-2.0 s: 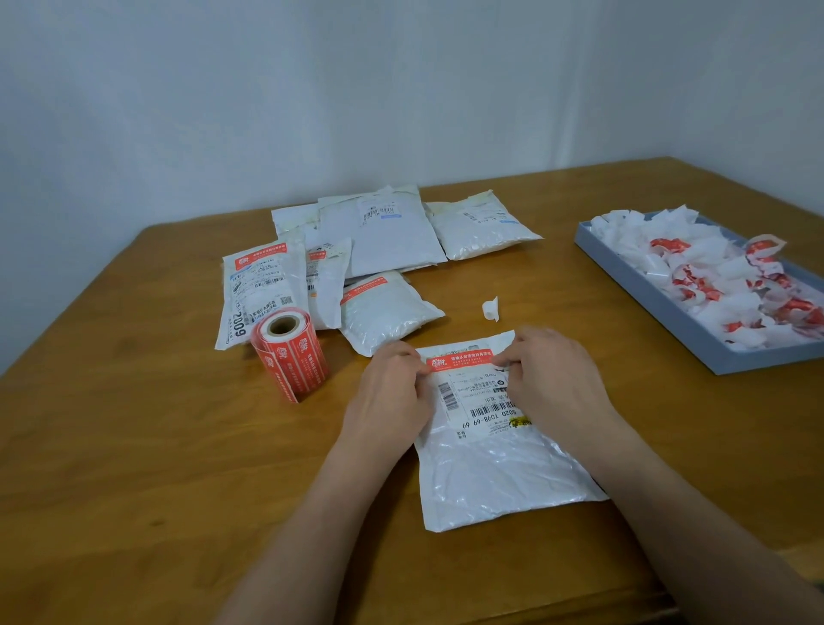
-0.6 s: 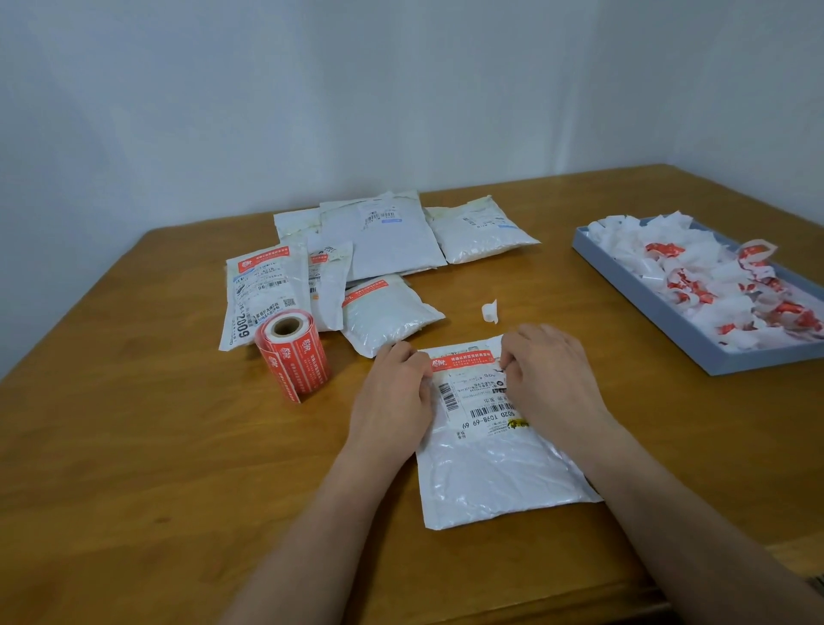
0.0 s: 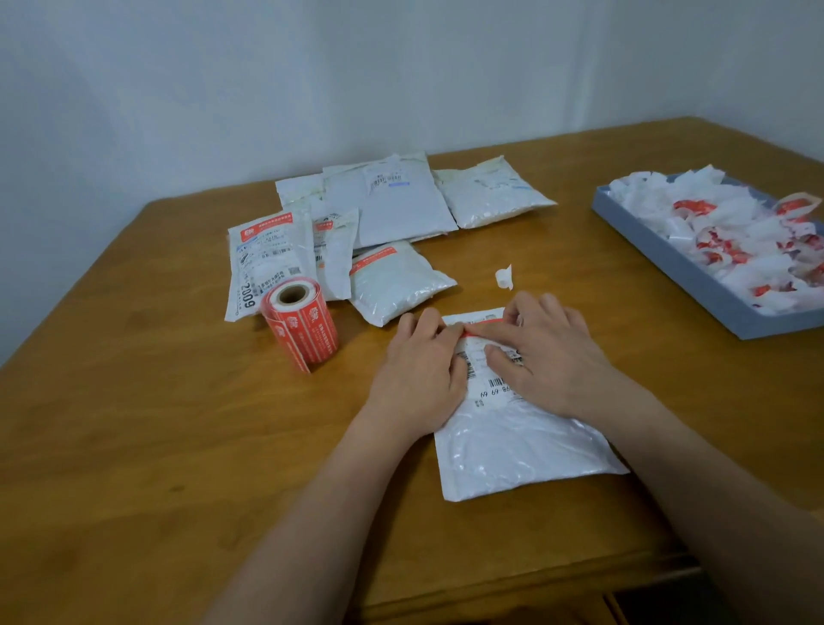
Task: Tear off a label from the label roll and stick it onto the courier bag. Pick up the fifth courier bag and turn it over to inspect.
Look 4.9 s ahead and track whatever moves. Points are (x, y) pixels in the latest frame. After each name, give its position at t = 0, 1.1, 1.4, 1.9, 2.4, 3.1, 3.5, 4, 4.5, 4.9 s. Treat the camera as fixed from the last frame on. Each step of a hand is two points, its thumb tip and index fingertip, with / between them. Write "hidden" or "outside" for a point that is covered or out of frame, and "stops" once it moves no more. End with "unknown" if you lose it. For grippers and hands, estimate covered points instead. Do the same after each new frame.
white courier bag with red label and yellow mark: (512, 415) (512, 415) (504, 408) (504, 378) (468, 275) (247, 185) (219, 242) (235, 279) (201, 295) (201, 295)
left hand: (465, 342)/(465, 313) (460, 342)/(448, 337) (456, 342)/(446, 331) (430, 345)/(417, 317) (441, 316)/(421, 278) (183, 226)/(146, 205) (156, 283)/(132, 265) (180, 311)/(139, 293) (249, 255)/(236, 208) (454, 313)/(466, 272)
right hand: (490, 344)/(462, 318) (513, 322)/(524, 363) (521, 318)/(527, 352) (539, 330)/(541, 303) (529, 253)/(541, 240) (355, 252)/(356, 241) (276, 355)/(303, 249) (299, 340)/(309, 259) (460, 299)/(461, 267) (497, 306)/(498, 275)

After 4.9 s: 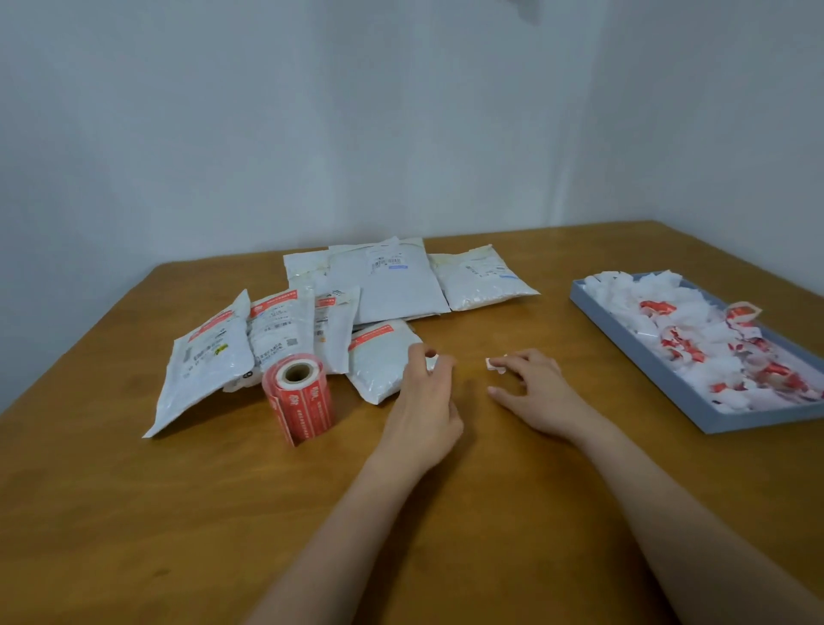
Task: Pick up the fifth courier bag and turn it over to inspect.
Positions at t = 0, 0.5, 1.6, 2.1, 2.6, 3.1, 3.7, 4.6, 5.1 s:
white courier bag with blue mark: (479, 277) (479, 277) (479, 277) (479, 277) (479, 277) (490, 271) (534, 282) (528, 433) (522, 524)
left hand: (446, 394)/(458, 356) (487, 378)/(503, 363) (492, 375)/(512, 372) (460, 327)/(462, 302) (471, 310)/(459, 286) (476, 301)/(465, 292) (484, 300)/(483, 309) (466, 392)/(450, 378) (432, 414)/(405, 369)
right hand: (486, 387)/(487, 357) (515, 365)/(510, 360) (527, 361)/(520, 333) (482, 331)/(495, 292) (502, 312)/(519, 276) (512, 288)/(520, 280) (562, 314)/(589, 300) (544, 368)/(557, 341) (503, 411)/(526, 352)

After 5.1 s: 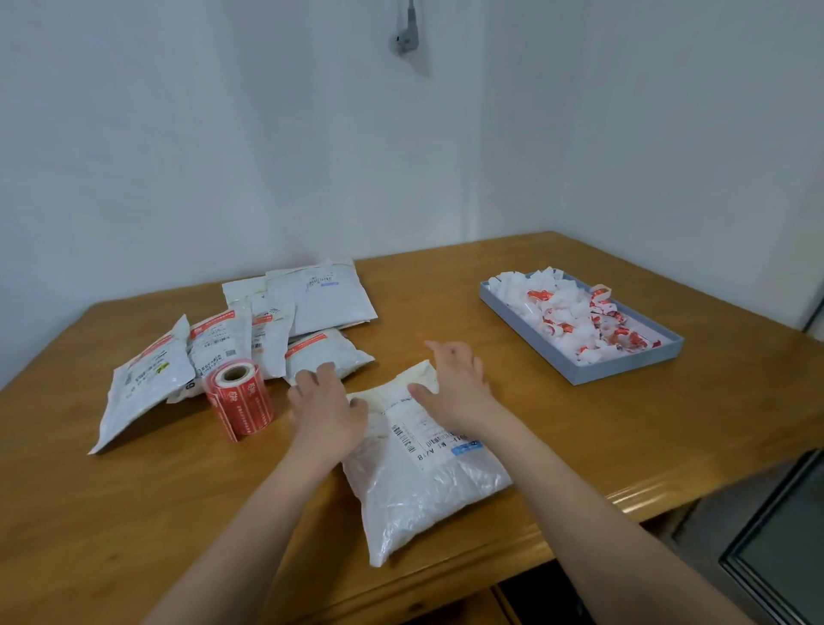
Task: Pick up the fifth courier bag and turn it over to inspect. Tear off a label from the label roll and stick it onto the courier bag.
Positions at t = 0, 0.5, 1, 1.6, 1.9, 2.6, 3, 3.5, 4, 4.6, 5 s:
white courier bag with blue mark: (420, 457) (413, 468) (414, 457) (366, 435) stops
left hand: (354, 393)/(329, 360) (389, 396)/(362, 375) (358, 391)/(354, 365) (187, 370)/(207, 356) (172, 363)/(198, 360) (221, 394)/(217, 369) (246, 384)/(255, 364) (269, 390)/(269, 384) (268, 385)/(271, 383) (273, 391)/(273, 389) (275, 393)/(274, 390)
right hand: (409, 382)/(428, 335) (403, 389)/(409, 371) (413, 374)/(414, 365) (285, 367)/(278, 358) (288, 380)/(273, 357) (266, 403)/(271, 381) (277, 390)/(284, 395) (277, 385)/(279, 389) (280, 384)/(279, 390) (277, 387)/(276, 394) (280, 387)/(278, 397)

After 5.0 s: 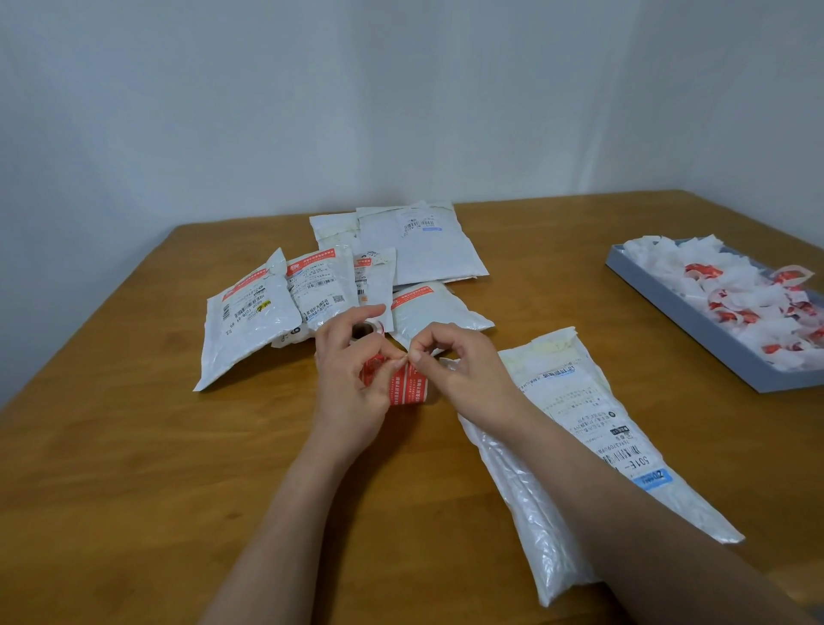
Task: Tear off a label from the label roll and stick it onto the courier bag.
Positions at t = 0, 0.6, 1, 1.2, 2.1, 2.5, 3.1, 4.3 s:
left hand: (401, 357)/(404, 354) (394, 351)/(389, 325) (394, 350)/(396, 338) (394, 349)/(397, 340) (387, 347)/(391, 323) (396, 352)/(363, 306) (400, 357)/(376, 316) (404, 376)/(383, 328)
right hand: (408, 350)/(410, 363) (409, 341)/(411, 344) (415, 336)/(422, 355) (415, 336)/(423, 354) (412, 344)/(419, 352) (414, 341)/(423, 360) (417, 340)/(423, 359) (417, 359)/(411, 367)

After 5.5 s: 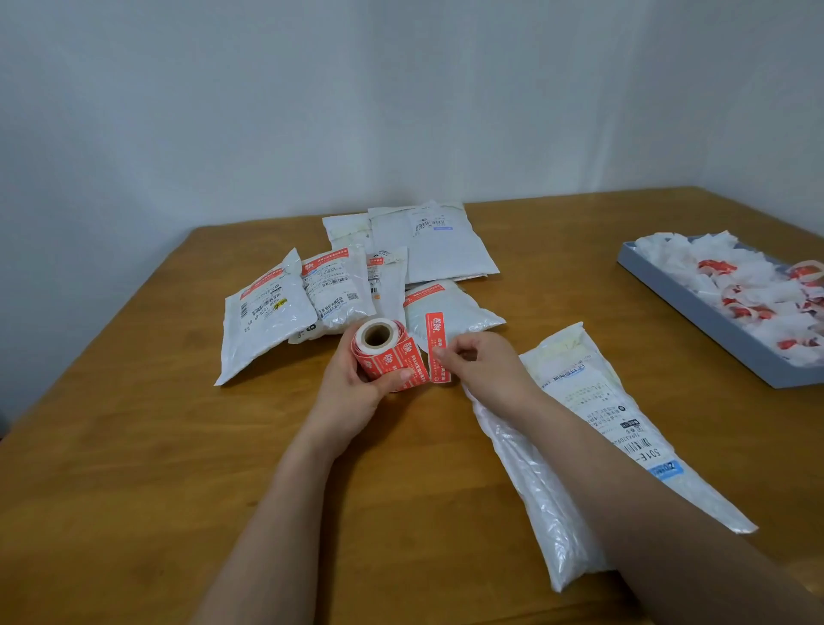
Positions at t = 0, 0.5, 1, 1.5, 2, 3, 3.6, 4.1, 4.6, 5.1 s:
single red label: (438, 348) (454, 319) (452, 314) (483, 249) (513, 288) (538, 296) (538, 307) (542, 306) (550, 307) (552, 308)
left hand: (414, 372)/(393, 321) (407, 365)/(380, 319) (416, 367)/(382, 316) (411, 357)/(380, 311) (384, 334)/(367, 305) (518, 328)/(523, 335) (512, 322)/(514, 324) (514, 326)/(516, 323) (516, 325)/(521, 324) (519, 324)/(525, 326)
right hand: (433, 344)/(436, 364) (449, 340)/(448, 347) (453, 333)/(452, 336) (478, 279)/(463, 277) (515, 304)/(514, 288) (526, 315)/(520, 318) (544, 302)/(544, 302) (548, 301)/(549, 293) (522, 314)/(521, 311) (518, 318)/(517, 313)

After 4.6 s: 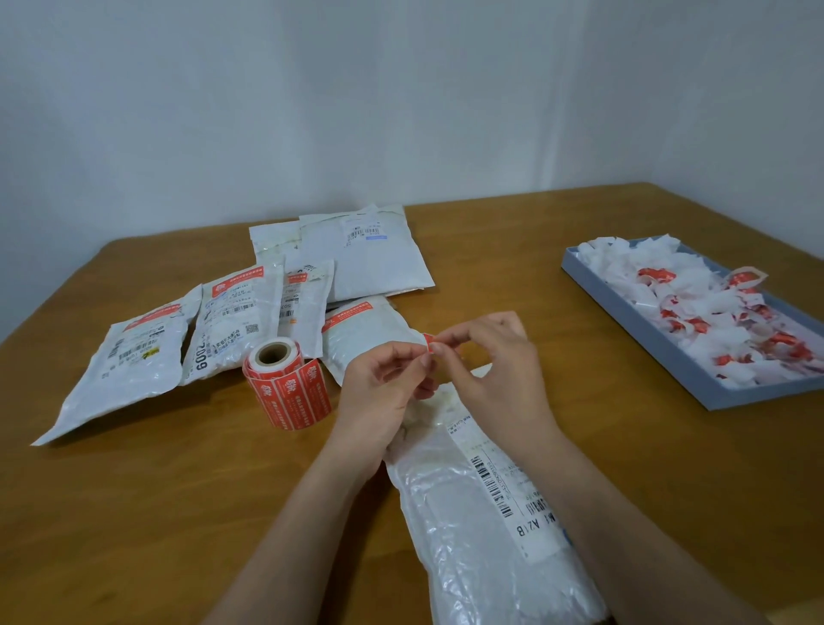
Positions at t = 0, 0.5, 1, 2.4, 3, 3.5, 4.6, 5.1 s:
single red label: (466, 335) (468, 337) (469, 337) (503, 313) (592, 278) (585, 274) (433, 342) (431, 332)
white backing paper strip: hidden hidden hidden (446, 336) (508, 320) (541, 329) hidden hidden
left hand: (430, 356)/(437, 355) (433, 356)/(439, 358) (434, 355)/(438, 357) (422, 356)/(427, 359) (486, 316)/(496, 316) (537, 286)/(533, 288) (397, 323)/(412, 344) (404, 329)/(410, 333)
right hand: (435, 345)/(434, 341) (432, 349)/(430, 344) (439, 344)/(436, 350) (534, 299)/(522, 304) (642, 292)/(629, 291) (633, 289)/(626, 285) (467, 346)/(459, 347) (466, 329)/(458, 314)

